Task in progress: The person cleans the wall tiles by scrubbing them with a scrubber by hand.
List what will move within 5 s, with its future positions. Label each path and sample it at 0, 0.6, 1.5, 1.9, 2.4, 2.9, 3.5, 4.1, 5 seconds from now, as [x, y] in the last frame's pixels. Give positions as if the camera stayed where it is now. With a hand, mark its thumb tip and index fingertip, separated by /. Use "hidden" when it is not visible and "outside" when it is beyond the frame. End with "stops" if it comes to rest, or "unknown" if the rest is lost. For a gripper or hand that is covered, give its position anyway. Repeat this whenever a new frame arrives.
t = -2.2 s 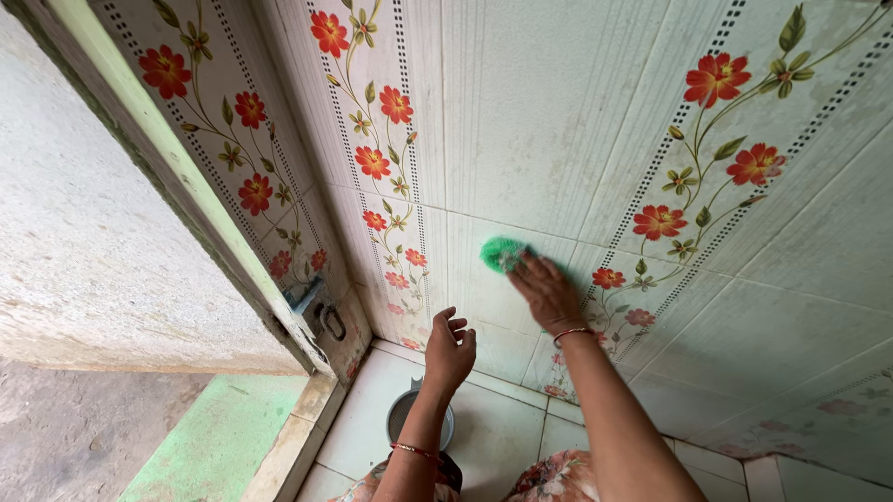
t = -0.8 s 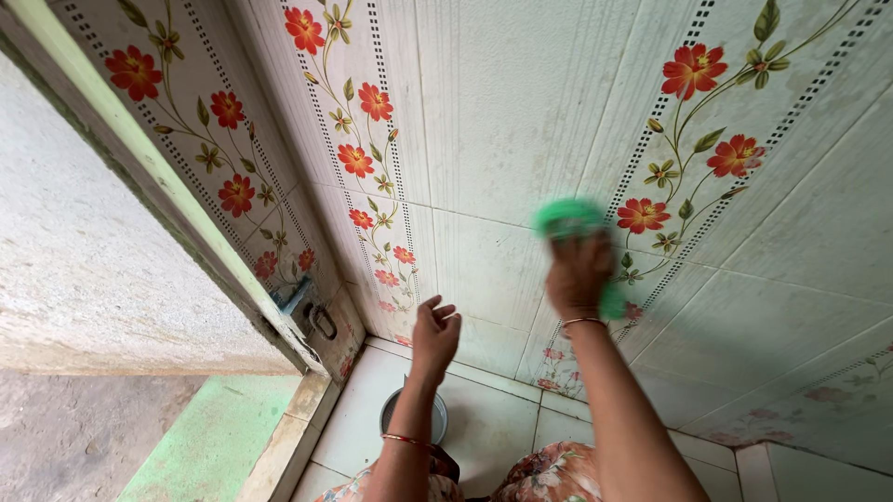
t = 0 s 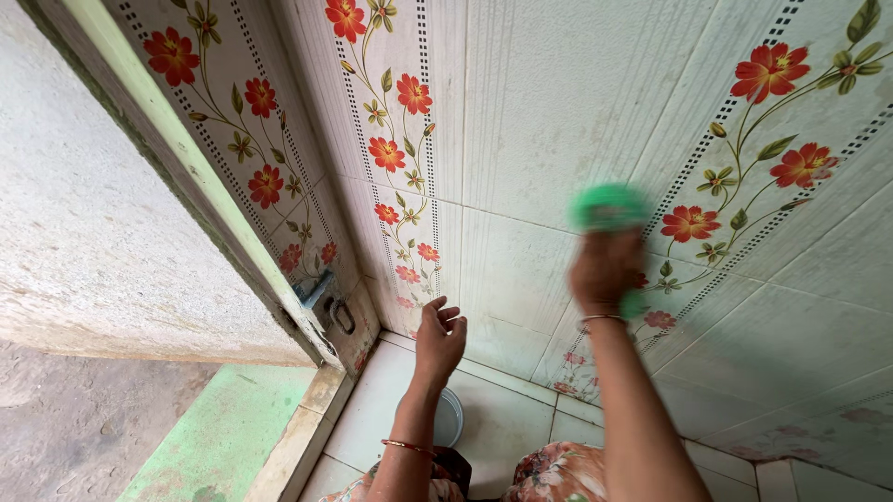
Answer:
green mesh scrubber: [610, 220] [613, 203] [651, 231] [562, 241] [583, 238] [587, 232] [529, 194] [472, 221] [504, 217]
left hand: [462, 319]/[444, 300] [456, 314]/[437, 295] [461, 318]/[442, 300] [482, 322]/[466, 300] [633, 292]/[621, 246] [639, 287]/[604, 234] [592, 221]/[549, 186] [490, 199]/[443, 191] [567, 237]/[523, 205]
right hand: [592, 237]/[599, 208] [590, 226]/[594, 192] [617, 248]/[641, 221] [572, 265]/[565, 244] [607, 264]/[623, 245] [603, 289]/[613, 264] [617, 292]/[663, 259] [586, 307]/[632, 269] [583, 306]/[636, 273]

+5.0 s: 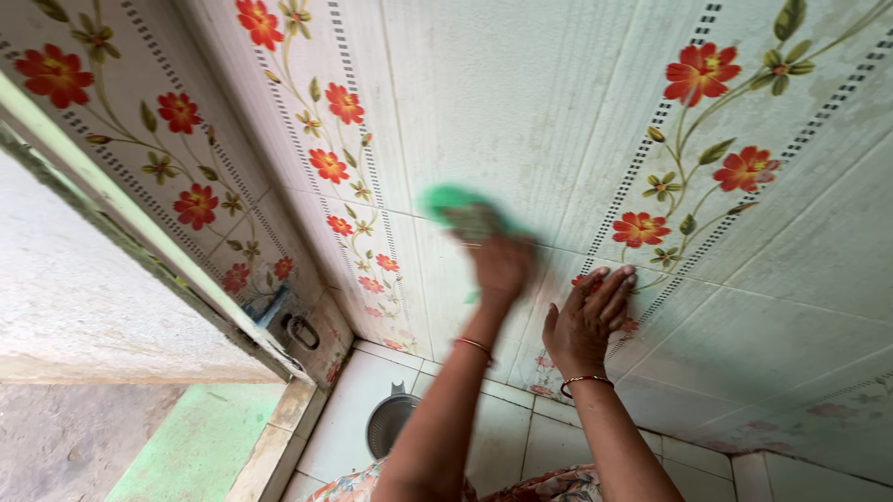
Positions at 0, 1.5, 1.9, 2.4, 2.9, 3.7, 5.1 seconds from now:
green mesh scrubber: [466, 216] [417, 224] [448, 237] [494, 249] [421, 274] [465, 287] [578, 261]
left hand: [532, 235]/[485, 204] [485, 207]/[412, 201] [499, 220]/[433, 208] [563, 255]/[497, 231] [418, 235]/[384, 248] [438, 253]/[432, 264] [570, 256]/[539, 269]
right hand: [552, 305]/[603, 270] [545, 293]/[609, 274] [547, 289]/[613, 273] [565, 285]/[617, 272] [545, 291]/[612, 273] [556, 295]/[611, 272] [602, 279]/[630, 262]

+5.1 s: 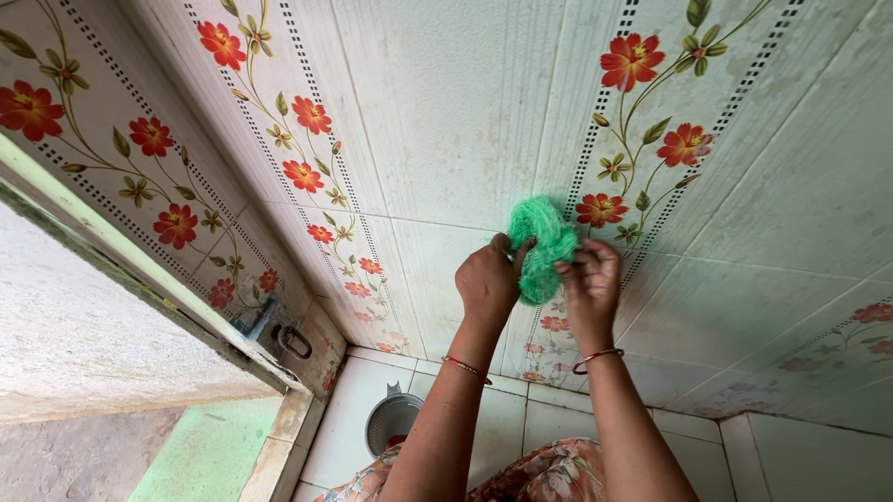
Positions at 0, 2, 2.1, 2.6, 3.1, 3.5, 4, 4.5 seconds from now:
green mesh scrubber: [540, 248] hidden outside [740, 99] outside [690, 217] [750, 134] outside
left hand: [532, 244]/[507, 259] [480, 342]/[459, 312] [483, 344]/[462, 313] [505, 339]/[482, 312] [516, 342]/[494, 317] [506, 337]/[483, 314] [519, 350]/[497, 324] [505, 347]/[484, 323]

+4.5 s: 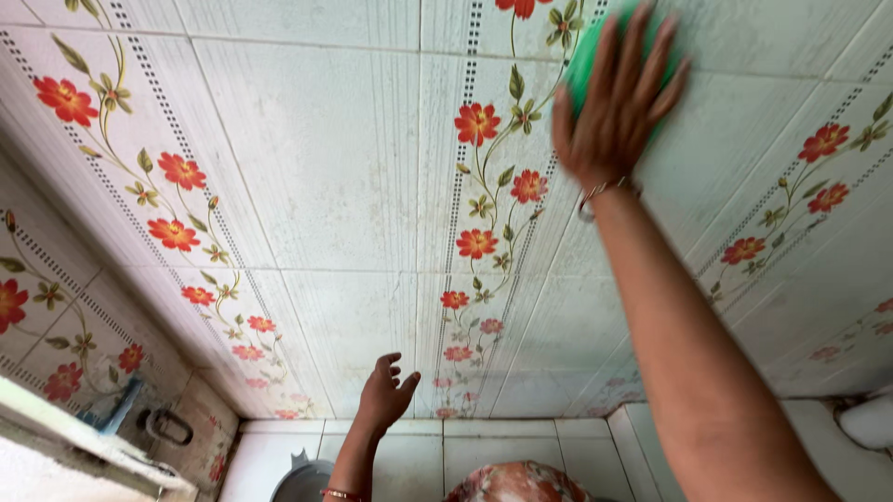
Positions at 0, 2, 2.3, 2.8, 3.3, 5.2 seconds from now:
green mesh scrubber: [617, 67] hidden [503, 105] [476, 160] [457, 225] hidden
left hand: [418, 374]/[395, 355] [400, 376]/[376, 354] [399, 379]/[375, 357] [392, 381]/[368, 359] [389, 385]/[364, 361] [394, 378]/[370, 353]

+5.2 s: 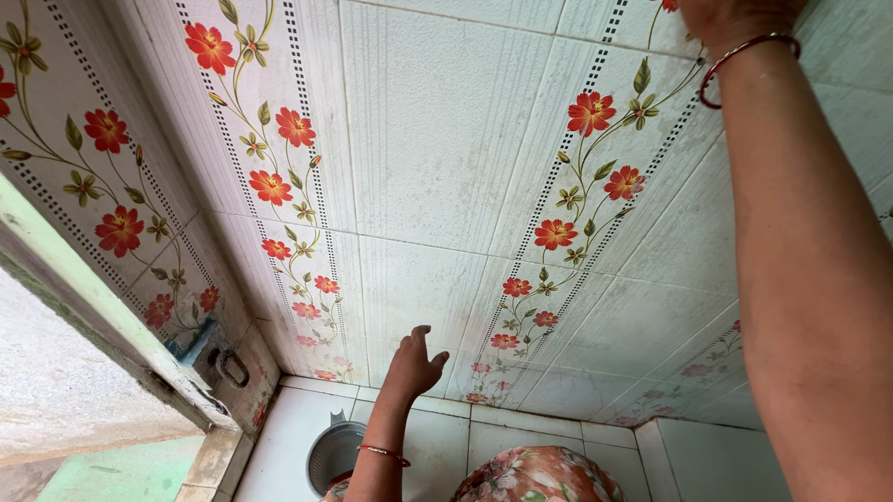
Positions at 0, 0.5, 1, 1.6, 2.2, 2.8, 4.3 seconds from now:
green mesh scrubber: hidden hidden [701, 39] [590, 127] [546, 175] [518, 222] [389, 78]
left hand: [446, 356]/[424, 328] [444, 356]/[421, 329] [446, 357]/[423, 331] [448, 361]/[426, 334] [443, 360]/[421, 334] [433, 359]/[411, 332] [421, 381]/[400, 361]

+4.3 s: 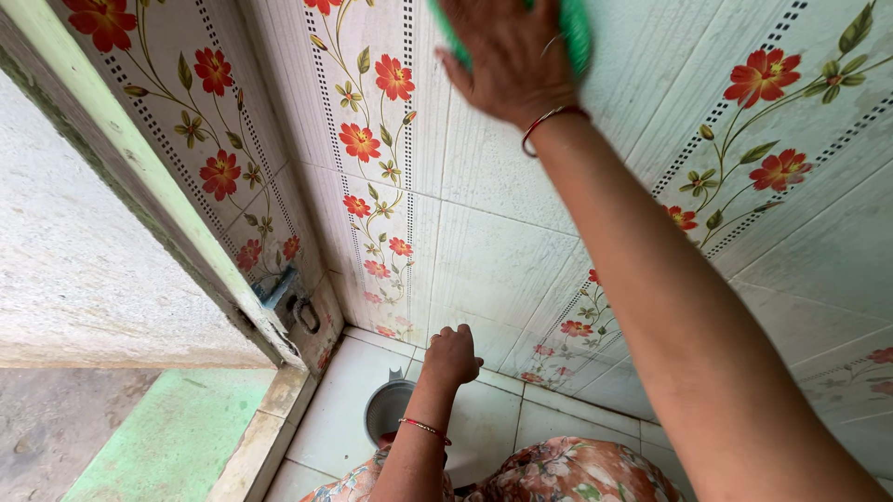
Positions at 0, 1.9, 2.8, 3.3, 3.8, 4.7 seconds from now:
green mesh scrubber: [513, 25] outside [731, 253] [740, 299] [749, 387] [558, 322]
left hand: [481, 363]/[461, 338] [499, 337]/[469, 275] [552, 308]/[537, 257] [550, 293]/[546, 247] [505, 299]/[490, 255] [509, 299]/[486, 257]
right hand: [451, 48]/outside outside [681, 251]/[751, 238] [694, 296]/[749, 280] [804, 384]/[810, 401] [534, 329]/[512, 313]

